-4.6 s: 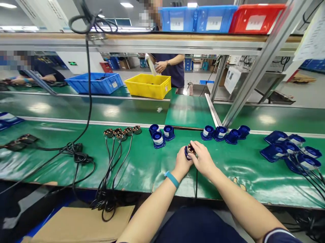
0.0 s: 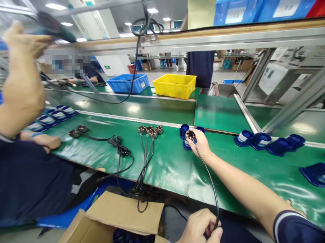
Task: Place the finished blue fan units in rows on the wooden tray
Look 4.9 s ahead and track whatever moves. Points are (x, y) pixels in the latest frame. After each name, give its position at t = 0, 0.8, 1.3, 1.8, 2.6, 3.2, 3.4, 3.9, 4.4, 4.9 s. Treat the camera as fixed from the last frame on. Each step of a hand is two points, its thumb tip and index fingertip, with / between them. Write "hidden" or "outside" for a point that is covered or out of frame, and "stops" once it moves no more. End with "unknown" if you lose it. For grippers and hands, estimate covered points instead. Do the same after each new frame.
blue fan housing: (187, 144) (189, 152) (193, 158) (204, 151) (215, 163) (238, 167) (288, 173) (296, 170) stops
copper stator with black cable: (190, 135) (189, 148) (194, 157) (209, 147) (220, 161) (244, 165) (298, 172) hidden hidden hidden
left hand: (221, 232)/(217, 232) (231, 238)/(222, 237) outside outside outside outside outside (159, 185)/(158, 181) (143, 180)/(136, 192) (157, 176)/(155, 190)
right hand: (189, 140)/(191, 131) (185, 153)/(187, 141) (190, 163)/(192, 152) (202, 156)/(207, 146) (212, 166)/(216, 156) (238, 174)/(240, 163) (284, 178)/(284, 166) unknown

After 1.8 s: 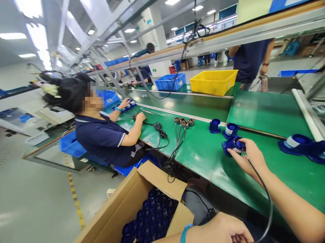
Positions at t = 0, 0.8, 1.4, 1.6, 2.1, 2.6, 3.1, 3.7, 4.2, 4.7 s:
blue fan housing: (232, 146) (244, 161) (275, 173) outside outside stops
blue fan housing: (231, 130) (231, 130) (231, 130) (231, 130) (231, 130) (231, 130) (231, 130) (231, 130) (232, 132) (240, 152)
copper stator with black cable: (239, 143) (250, 159) (283, 172) outside hidden hidden hidden hidden outside outside
copper stator with black cable: hidden hidden hidden hidden (190, 122) (190, 122) (190, 124) (221, 147) (252, 150) (259, 148)
left hand: outside outside outside outside (186, 163)/(184, 162) (173, 158)/(167, 165) (184, 156)/(182, 166) (216, 212)/(216, 210) (229, 137)/(233, 127) (249, 159)/(239, 145)
right hand: (229, 150)/(237, 142) (240, 163)/(246, 155) (273, 181)/(279, 169) outside unknown

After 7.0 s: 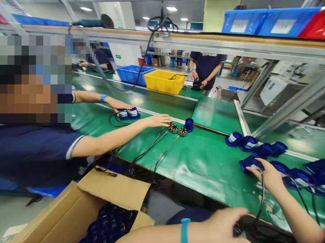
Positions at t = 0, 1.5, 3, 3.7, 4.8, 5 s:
blue fan housing: (188, 125) (189, 127) (205, 155) (207, 156) (209, 156) (207, 159)
copper stator with black cable: (182, 132) (188, 151) (207, 152) (213, 153) (214, 156) (212, 157)
right hand: (248, 165)/(254, 160) (191, 153)/(192, 147) (206, 155)/(206, 146) (209, 154)/(211, 147) (214, 164)/(213, 152) (207, 165)/(208, 153)

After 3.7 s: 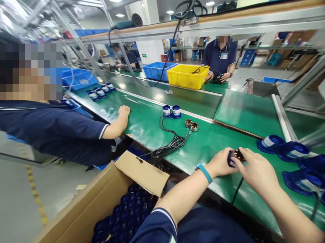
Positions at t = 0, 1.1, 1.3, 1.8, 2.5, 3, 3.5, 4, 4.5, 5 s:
blue fan housing: (232, 159) (235, 159) (233, 162) (232, 160) (246, 160) (250, 164) (261, 162) (276, 174) (276, 181) (276, 181)
blue fan housing: (270, 144) (270, 144) (270, 144) (270, 144) (270, 144) (270, 144) (270, 144) (270, 144) (270, 141) (235, 142)
copper stator with black cable: (239, 155) (238, 159) (236, 160) (230, 158) (249, 159) (254, 162) (266, 161) (279, 173) (279, 177) (279, 177)
left hand: (240, 171)/(235, 152) (243, 173)/(237, 147) (233, 176)/(226, 149) (229, 219)/(232, 220) (249, 217)/(243, 229) outside outside outside (177, 150)/(175, 146) (164, 143)/(161, 145)
right hand: (235, 156)/(237, 149) (240, 168)/(240, 155) (231, 168)/(233, 155) (222, 165)/(227, 156) (232, 165)/(237, 155) (238, 166)/(243, 159) (247, 168)/(256, 161) (270, 181)/(268, 168) (252, 144)/(255, 137) (231, 149)/(227, 141)

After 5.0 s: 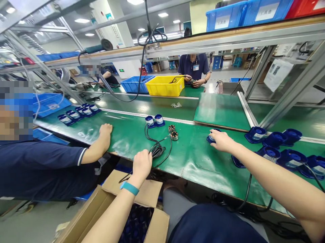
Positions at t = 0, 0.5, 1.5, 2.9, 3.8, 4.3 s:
blue fan housing: (213, 137) (214, 137) (216, 137) (207, 147) (207, 160) (209, 160)
copper stator with black cable: (174, 136) (176, 142) (214, 153) (209, 143) (208, 155) (211, 156)
left hand: (151, 152)/(149, 155) (189, 177)/(189, 179) (215, 139)/(217, 128) (214, 152)/(208, 143) (203, 185)/(204, 190) (216, 197)/(215, 206)
right hand: (212, 144)/(208, 138) (176, 154)/(178, 142) (211, 156)/(212, 155) (207, 147)/(208, 139) (216, 165)/(212, 151) (206, 159)/(208, 152)

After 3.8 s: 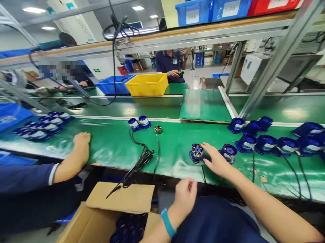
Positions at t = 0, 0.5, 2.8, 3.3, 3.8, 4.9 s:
blue fan housing: (237, 126) (237, 126) hidden hidden hidden (178, 144)
copper stator with black cable: (158, 129) (158, 129) (158, 129) (158, 129) (163, 132) (169, 144)
left hand: (195, 179)/(196, 185) (207, 188)/(207, 198) unknown
right hand: (205, 158)/(201, 146) (195, 154)/(197, 147) unknown

